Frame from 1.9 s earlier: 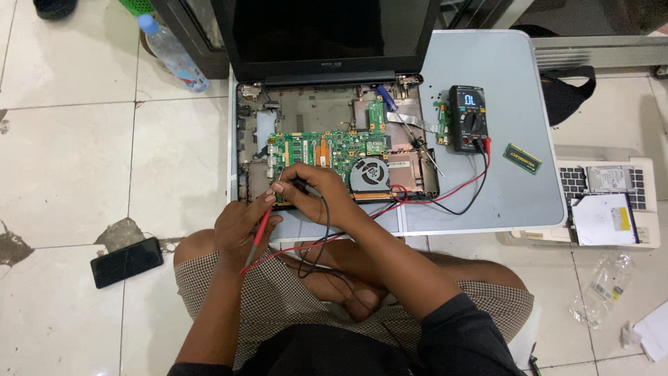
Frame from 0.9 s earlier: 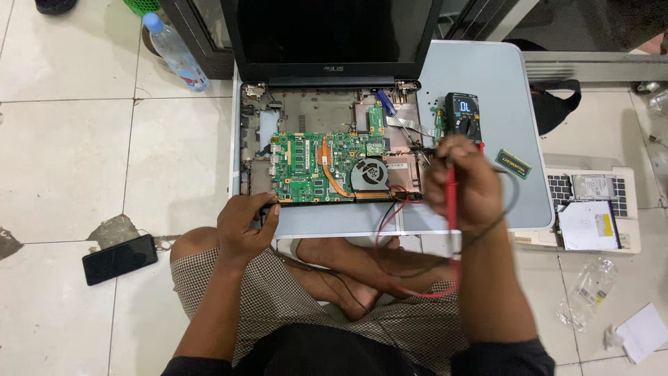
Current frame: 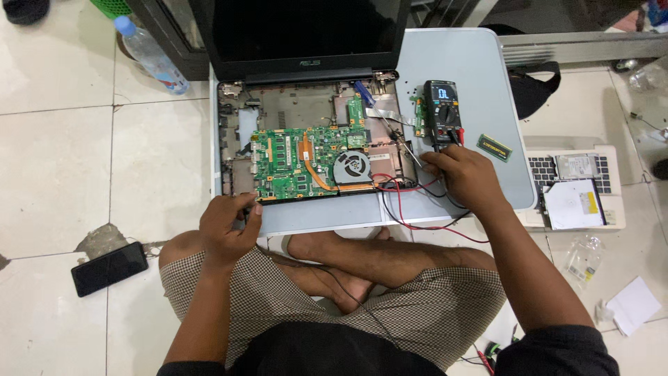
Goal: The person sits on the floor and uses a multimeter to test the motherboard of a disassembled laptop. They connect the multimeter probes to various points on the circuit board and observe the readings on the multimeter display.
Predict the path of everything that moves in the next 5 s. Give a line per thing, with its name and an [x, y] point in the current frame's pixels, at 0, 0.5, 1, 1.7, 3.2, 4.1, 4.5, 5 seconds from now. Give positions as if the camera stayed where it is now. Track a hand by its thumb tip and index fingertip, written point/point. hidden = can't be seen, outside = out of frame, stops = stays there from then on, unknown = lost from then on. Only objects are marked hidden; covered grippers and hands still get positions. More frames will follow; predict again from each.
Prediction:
red multimeter probe: [458, 171] [464, 175] [470, 179] stops
black digital multimeter: [443, 112] [443, 112] [443, 112] [446, 111] [475, 118] stops
blue-handled screwdriver: [378, 112] [378, 112] [378, 112] [378, 112] [378, 112] [378, 112] [377, 112] [412, 77]
left hand: [256, 204]/[257, 195] [255, 203]/[257, 197] [255, 204]/[258, 199] [254, 208]/[257, 201] [249, 205]/[246, 200] [241, 215]/[240, 204] stops
right hand: [433, 163]/[427, 159] [440, 165]/[426, 155] [455, 166]/[449, 147] [431, 132]/[470, 102] [458, 134]/[486, 120] [393, 125]/[397, 115] [381, 125]/[391, 117] [418, 93]/[418, 87]

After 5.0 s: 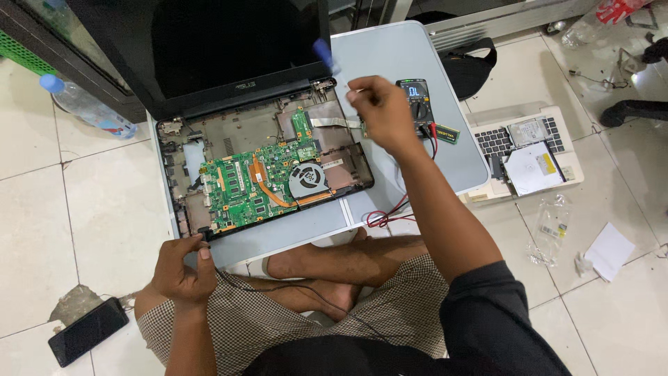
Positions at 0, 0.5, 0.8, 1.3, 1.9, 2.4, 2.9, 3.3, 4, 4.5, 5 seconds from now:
blue-handled screwdriver: [340, 80] [394, 91] [413, 92] [415, 99] [413, 101] [408, 102] [404, 122] [356, 159] [315, 176] stops
left hand: [201, 248]/[198, 239] [178, 239]/[182, 233] [267, 125]/[267, 125] [345, 74]/[346, 76] [342, 80]/[341, 81] [326, 107]/[322, 119] [253, 184]/[263, 187] [256, 199]/[265, 194] [228, 203]/[236, 191] [231, 200]/[237, 189] [232, 197]/[240, 188]
right hand: [350, 94]/[349, 89] [394, 104]/[390, 98] [404, 108]/[403, 98] [406, 116]/[408, 99] [404, 117]/[406, 100] [397, 115]/[401, 104] [387, 131]/[454, 93] [351, 163]/[408, 130] [319, 179]/[357, 165] [327, 182]/[353, 171] [324, 185]/[348, 176]

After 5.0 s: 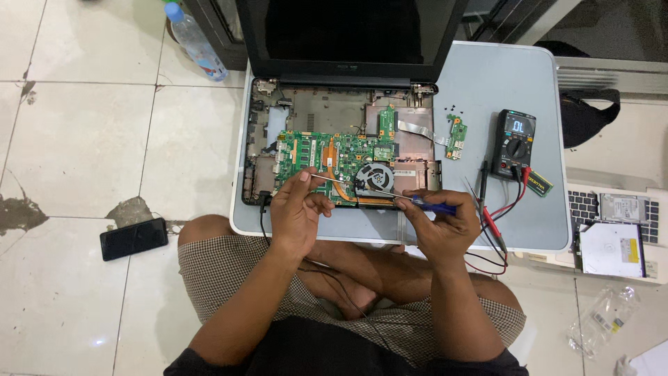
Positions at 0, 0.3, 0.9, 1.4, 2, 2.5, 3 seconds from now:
blue-handled screwdriver: [397, 195] [398, 197] [411, 186] [398, 165] [412, 160] [421, 170] [421, 170]
left hand: [305, 178]/[314, 171] [308, 175]/[318, 170] [326, 177]/[339, 169] [351, 210]/[362, 178] [307, 167]/[312, 158] [339, 171]/[333, 171] [338, 171]/[336, 163]
right hand: [401, 201]/[429, 201] [410, 207]/[436, 200] [427, 184]/[438, 180] [413, 157]/[414, 152] [436, 157]/[438, 156] [445, 168]/[449, 168] [447, 168]/[451, 170]

